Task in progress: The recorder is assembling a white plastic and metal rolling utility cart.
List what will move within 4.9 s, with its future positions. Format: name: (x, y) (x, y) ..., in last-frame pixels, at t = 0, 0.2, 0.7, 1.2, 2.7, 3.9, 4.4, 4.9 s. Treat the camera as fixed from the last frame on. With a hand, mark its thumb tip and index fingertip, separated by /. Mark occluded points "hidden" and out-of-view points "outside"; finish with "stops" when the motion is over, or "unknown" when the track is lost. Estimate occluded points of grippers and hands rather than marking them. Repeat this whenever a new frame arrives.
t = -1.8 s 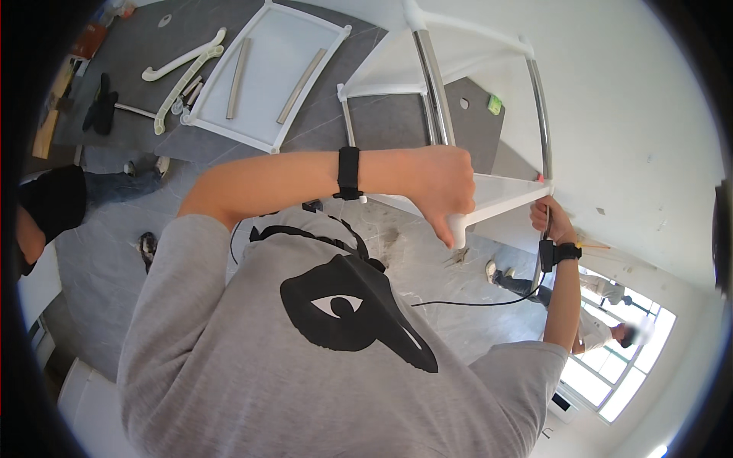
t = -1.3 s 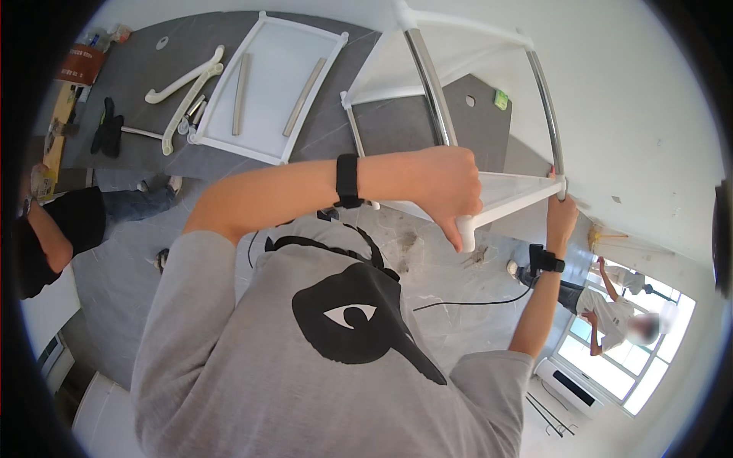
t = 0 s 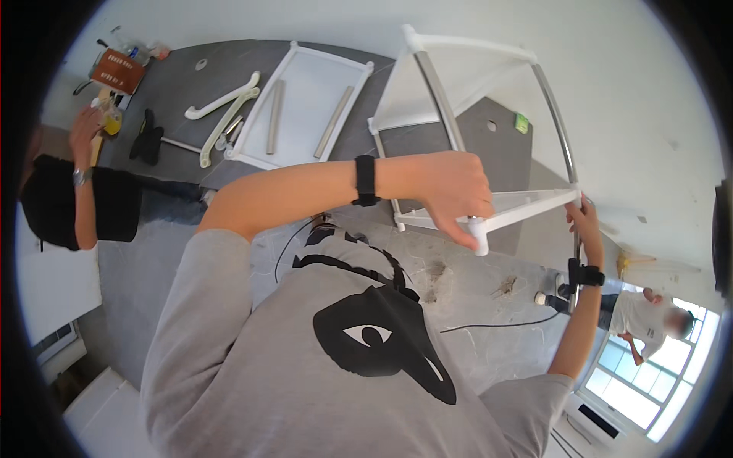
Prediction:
white cart frame with two trays: (481, 143) (480, 141) (474, 141) (474, 145) (470, 155) (470, 155) (457, 154) (444, 142)
steel tube: (575, 254) (577, 260) (572, 258) (575, 256) (427, 271) (271, 116) (275, 111) (275, 111)
steel tube: (443, 105) (444, 103) (433, 100) (439, 100) (458, 126) (458, 126) (455, 118) (432, 161)
steel tube: (559, 120) (558, 124) (554, 122) (556, 132) (557, 131) (557, 131) (552, 120) (516, 82)
left hand: (469, 240)/(466, 208) (474, 249)/(463, 207) (463, 240)/(462, 204) (462, 232)/(459, 193) (425, 228)/(428, 217) (262, 153)/(264, 148) (237, 165)/(244, 156) (317, 126)/(335, 81)
right hand: (567, 202)/(570, 213) (566, 208)/(572, 215) (565, 196)/(571, 201) (560, 207)/(571, 221) (421, 272)/(425, 269) (399, 151)/(411, 136) (452, 143)/(469, 151) (440, 181)/(449, 180)

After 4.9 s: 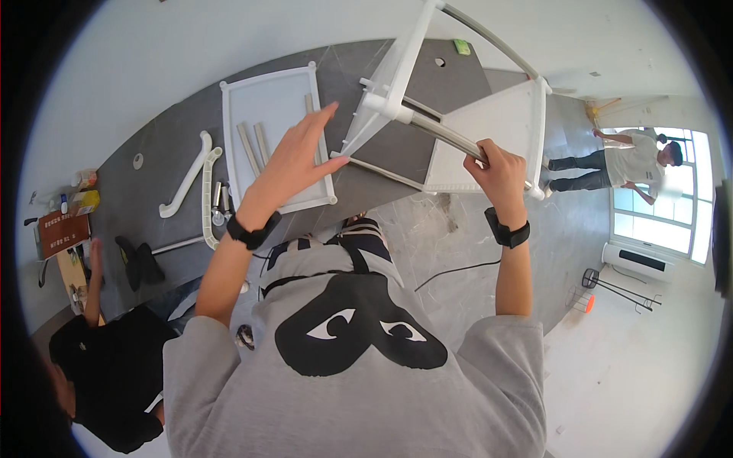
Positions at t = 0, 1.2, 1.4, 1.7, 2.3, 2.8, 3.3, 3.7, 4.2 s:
white cart frame with two trays: (441, 109) (490, 133) (491, 133) (499, 125) (518, 110) (486, 100) (484, 99) (494, 101) (497, 101)
steel tube: (464, 143) (548, 163) (553, 163) (546, 158) (512, 129) (500, 126) (492, 123) (498, 129) (499, 126)
steel tube: (490, 37) hidden hidden hidden (542, 49) (512, 33) (511, 31) (518, 36) (521, 40)
left hand: (344, 158)/(337, 106) (484, 186)/(487, 171) (480, 183)/(484, 167) (465, 177)/(472, 159) (430, 124)/(432, 94) (494, 114)/(469, 121) (482, 116)/(458, 129) (489, 110)/(471, 119) (494, 122)/(483, 108)
right hand: (473, 155)/(481, 152) (516, 175)/(521, 169) (520, 170)/(526, 172) (508, 159)/(515, 165) (564, 152)/(575, 142) (543, 126)/(531, 134) (541, 124)/(530, 136) (542, 124)/(532, 140) (545, 139)/(531, 150)

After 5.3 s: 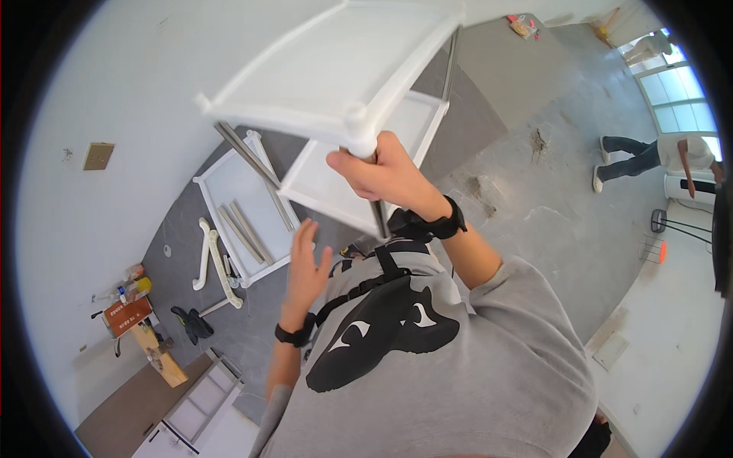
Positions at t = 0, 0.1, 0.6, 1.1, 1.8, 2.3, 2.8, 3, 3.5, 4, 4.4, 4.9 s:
white cart frame with two trays: (349, 109) (344, 127) (331, 191) (340, 198) (362, 184) (372, 185) (364, 181) (367, 186) (359, 194) (365, 203) stops
steel tube: (374, 195) (376, 206) (382, 250) (398, 242) (423, 229) (418, 213) (417, 224) (419, 223) (410, 232) (406, 264) (414, 257) (406, 242)
steel tube: (247, 156) (260, 176) hidden hidden hidden hidden hidden hidden hidden (391, 245) (396, 240) hidden
left hand: (327, 249)/(316, 226) (313, 243)/(300, 219) (330, 266)/(322, 223) (338, 276)/(328, 259) (352, 263)/(347, 249) (357, 246)/(352, 231) (354, 253)/(355, 244) (361, 254)/(358, 245) (353, 263)/(349, 254) (340, 274)/(338, 264) (345, 273)/(336, 264) (338, 257)/(329, 247)
right hand: (335, 155)/(355, 176) (332, 173)/(352, 190) (327, 274)/(339, 262) (359, 260)/(370, 259) (374, 257)/(388, 248) (367, 224)/(376, 221) (384, 268)/(391, 258) (381, 250)/(389, 242) (421, 237)/(436, 227) (421, 276)/(434, 270) (430, 262)/(442, 256) (417, 238)/(429, 238)

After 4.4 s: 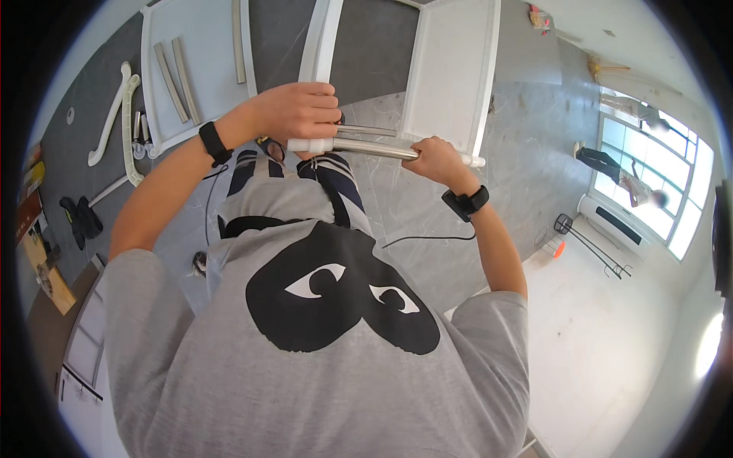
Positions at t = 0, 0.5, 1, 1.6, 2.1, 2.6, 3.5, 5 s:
white cart frame with two trays: (384, 69) (386, 71) (381, 62) (383, 43) (403, 10) (403, 10) outside (488, 32)
steel tube: (395, 152) (401, 137) (383, 133) (385, 148) (213, 147) (200, 70) (227, 53) (227, 53)
steel tube: (366, 131) hidden hidden (363, 92) (355, 75) (355, 75) (361, 75) (445, 84)
left hand: (318, 144)/(315, 129) (317, 122)/(316, 103) (318, 121)/(317, 106) (317, 79)/(337, 49) (245, 148)/(248, 122) (209, 94)/(201, 103) (253, 141)/(253, 138) (355, 84)/(343, 37)
right hand: (406, 165)/(416, 164) (404, 135)/(416, 138) (361, 146)/(380, 149) (382, 162)/(392, 158) (248, 145)/(239, 128) (326, 122)/(324, 112) (343, 87)/(345, 68) (440, 87)/(444, 80)

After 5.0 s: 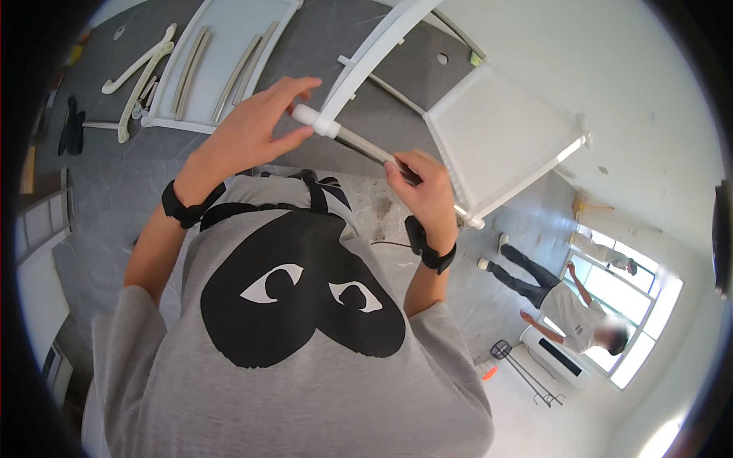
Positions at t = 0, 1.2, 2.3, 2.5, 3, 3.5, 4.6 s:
white cart frame with two trays: (441, 114) (417, 123) (392, 105) (429, 107) (416, 93) (431, 104) (441, 109)
steel tube: (392, 164) (429, 206) (413, 194) (439, 154) (425, 150) (423, 145) (470, 166)
left hand: (309, 136)/(318, 89) (335, 176)/(349, 161) (334, 74)/(359, 6) (316, 78)/(331, 21) (409, 143)/(370, 128) (405, 111)/(357, 123) (492, 186)/(455, 143)
right hand: (389, 168)/(396, 163) (355, 210)/(381, 212) (327, 171)/(335, 174) (350, 149)/(379, 116) (497, 157)/(491, 163) (504, 153)/(497, 160) (522, 149)/(507, 152)

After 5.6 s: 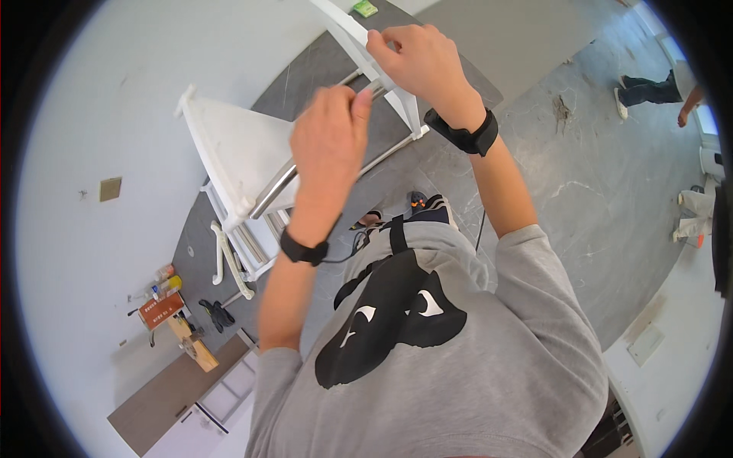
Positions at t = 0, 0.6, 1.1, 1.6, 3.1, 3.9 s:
steel tube: (312, 149) (309, 152) (318, 151) (328, 152) (328, 152) (343, 140)
left hand: (368, 94)/(337, 109) (357, 76)/(346, 132) (401, 91)/(365, 95) (382, 76)/(379, 101) (385, 70)/(379, 97) (378, 57)/(384, 108)
right hand: (374, 35)/(388, 52) (367, 44)/(380, 55) (386, 32)/(409, 46) (379, 31)/(410, 46) (367, 33)/(399, 46) (375, 19)/(411, 33)

